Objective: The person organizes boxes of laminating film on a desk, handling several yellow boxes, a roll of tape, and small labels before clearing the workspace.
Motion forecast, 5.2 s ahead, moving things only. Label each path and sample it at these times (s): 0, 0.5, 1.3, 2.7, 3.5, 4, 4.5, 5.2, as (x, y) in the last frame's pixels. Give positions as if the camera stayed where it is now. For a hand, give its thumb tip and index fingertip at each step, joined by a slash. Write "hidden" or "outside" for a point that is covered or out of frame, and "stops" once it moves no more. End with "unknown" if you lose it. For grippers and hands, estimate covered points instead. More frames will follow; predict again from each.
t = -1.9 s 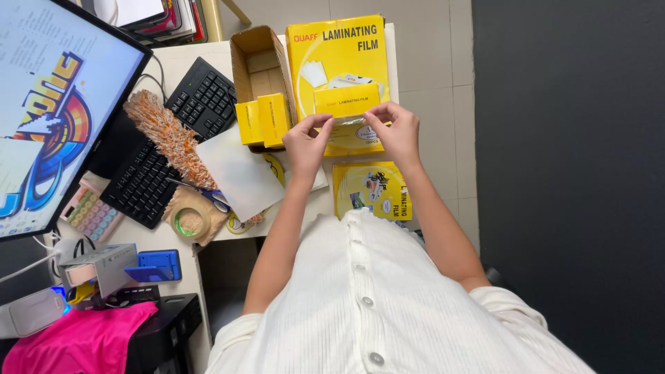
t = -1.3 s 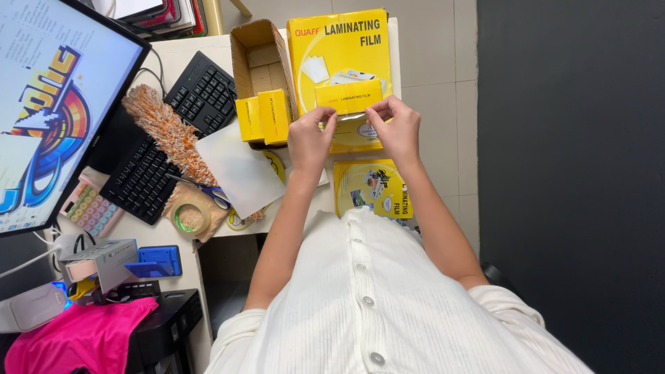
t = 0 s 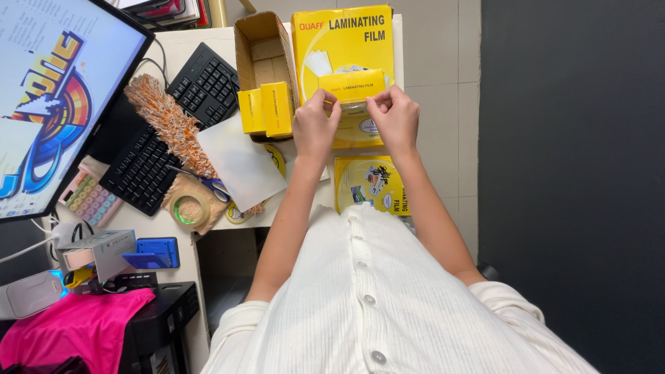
small yellow laminating film box: (352, 89) (354, 91) (354, 99) (360, 95) (365, 93) (362, 93) (351, 94) (225, 29)
left hand: (336, 104)/(331, 103) (332, 103)/(322, 98) (349, 110)/(318, 82) (356, 110)/(360, 97) (350, 113)/(359, 94) (344, 112)/(359, 95) (338, 111)/(347, 71) (249, 38)/(205, 17)
right hand: (370, 100)/(379, 103) (372, 100)/(387, 101) (357, 108)/(386, 79) (365, 110)/(369, 97) (371, 108)/(366, 98) (372, 109)/(366, 95) (368, 111)/(353, 74) (227, 14)/(200, 14)

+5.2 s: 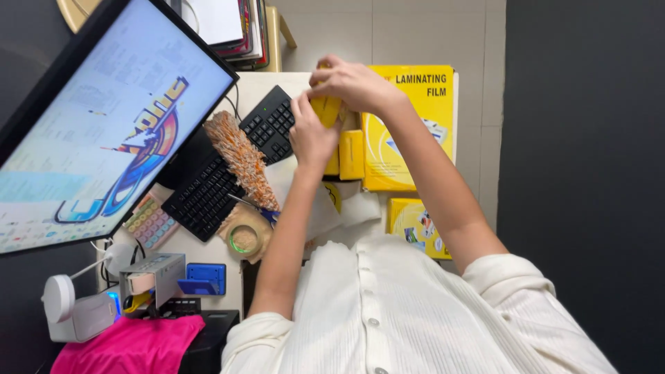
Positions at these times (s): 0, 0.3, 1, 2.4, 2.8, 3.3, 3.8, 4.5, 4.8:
small yellow laminating film box: (326, 104) (325, 99) (319, 126) stops
large yellow A4 laminating film box: (409, 128) (409, 128) (404, 127) (424, 144) (437, 147) (440, 175) (434, 182) (441, 163) (443, 146)
left hand: (345, 112)/(309, 91) (340, 113)/(307, 87) (410, 123)/(394, 95) (411, 108)/(382, 102) (396, 146)/(380, 143) (413, 173)/(386, 139) (404, 188)/(394, 167) (432, 125)/(436, 96) (465, 104)/(435, 68)
right hand: (332, 93)/(308, 92) (328, 96)/(310, 91) (431, 114)/(450, 90) (484, 110)/(485, 116) (504, 152)/(510, 147) (524, 194)/(523, 163) (516, 193)/(512, 171) (456, 211)/(493, 201) (440, 198)/(476, 191)

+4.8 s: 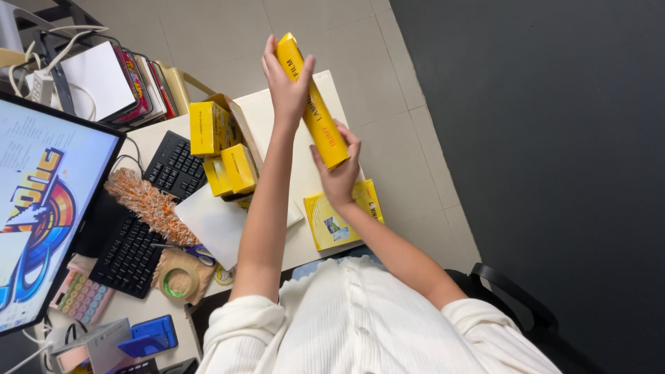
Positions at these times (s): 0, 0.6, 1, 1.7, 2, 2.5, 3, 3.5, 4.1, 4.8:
large yellow A4 laminating film box: (313, 104) (310, 106) (312, 123) (311, 117) (315, 120) (318, 124) (321, 130) (317, 123) (317, 120) (317, 126)
left hand: (311, 59)/(269, 36) (314, 91)/(309, 31) (324, 101)/(348, 53) (275, 120)/(241, 101) (282, 116)/(256, 91) (349, 112)/(349, 85) (353, 108)/(356, 86) (352, 116)/(357, 89) (353, 117)/(357, 87) (263, 133)/(230, 114)
right hand: (310, 147)/(337, 129) (307, 142)/(305, 115) (356, 77)/(359, 61) (375, 86)/(368, 70) (380, 98)/(374, 84) (377, 102)/(375, 83) (378, 111)/(376, 91) (374, 106)/(373, 85) (377, 106)/(372, 83) (363, 108)/(365, 82)

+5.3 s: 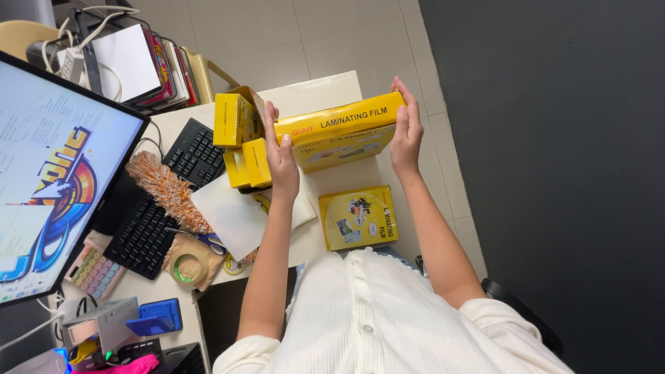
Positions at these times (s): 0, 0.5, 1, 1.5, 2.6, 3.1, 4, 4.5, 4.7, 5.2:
large yellow A4 laminating film box: (339, 131) (342, 129) (345, 130) (345, 129) (340, 137) (340, 119) (348, 150) (352, 173) (349, 169) (343, 150)
left hand: (288, 136)/(267, 104) (287, 137)/(275, 121) (293, 138)/(278, 123) (293, 136)/(281, 121) (305, 140)/(298, 125) (298, 105)/(290, 87) (313, 176)/(297, 154) (317, 201)/(303, 170) (316, 196)/(296, 166) (304, 168)/(278, 148)
right hand: (403, 107)/(396, 82) (404, 103)/(399, 81) (407, 102)/(399, 80) (405, 102)/(398, 80) (375, 128)/(382, 113) (367, 88)/(377, 67) (319, 177)/(307, 149) (321, 197)/(313, 160) (328, 198)/(314, 157) (320, 167)/(306, 131)

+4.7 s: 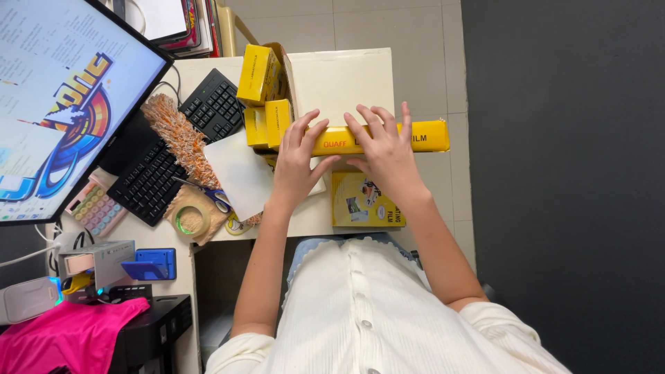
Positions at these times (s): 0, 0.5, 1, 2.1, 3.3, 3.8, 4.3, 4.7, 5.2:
large yellow A4 laminating film box: (374, 139) (370, 119) (358, 92) (374, 126) stops
strip of clear tape: hidden hidden hidden hidden outside outside (148, 373) (149, 362) (148, 360)
left hand: (339, 158)/(326, 121) (329, 130)/(305, 105) (319, 58)/(291, 41) (332, 90)/(323, 72) outside outside outside (147, 368)/(148, 360) (145, 361)/(150, 358)
right hand: (351, 163)/(346, 116) (348, 129)/(342, 87) (334, 52)/(335, 27) (333, 93)/(329, 71) (172, 368)/(164, 367) (145, 370)/(147, 367) (141, 362)/(148, 360) (143, 357)/(149, 353) (139, 360)/(144, 355)

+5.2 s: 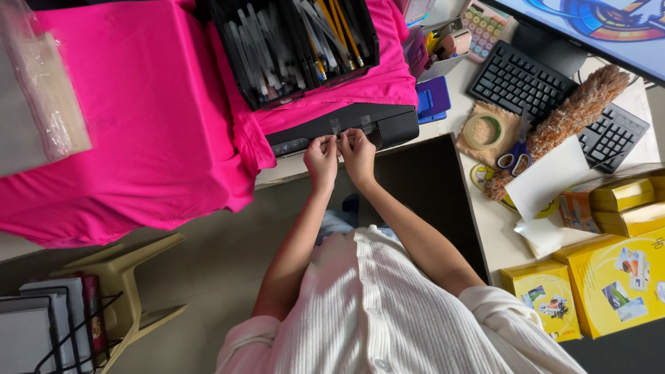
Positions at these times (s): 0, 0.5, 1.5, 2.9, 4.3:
short piece of clear tape: (336, 126) (336, 126) (336, 126) (336, 126) (334, 143)
left hand: (334, 137)/(335, 139) (333, 138)/(337, 134) (332, 135)/(335, 136) (341, 138)/(339, 138) (336, 150)/(330, 144)
right hand: (343, 134)/(344, 136) (349, 136)/(350, 133) (343, 131)/(345, 132) (348, 135)/(353, 133) (346, 152)/(346, 145)

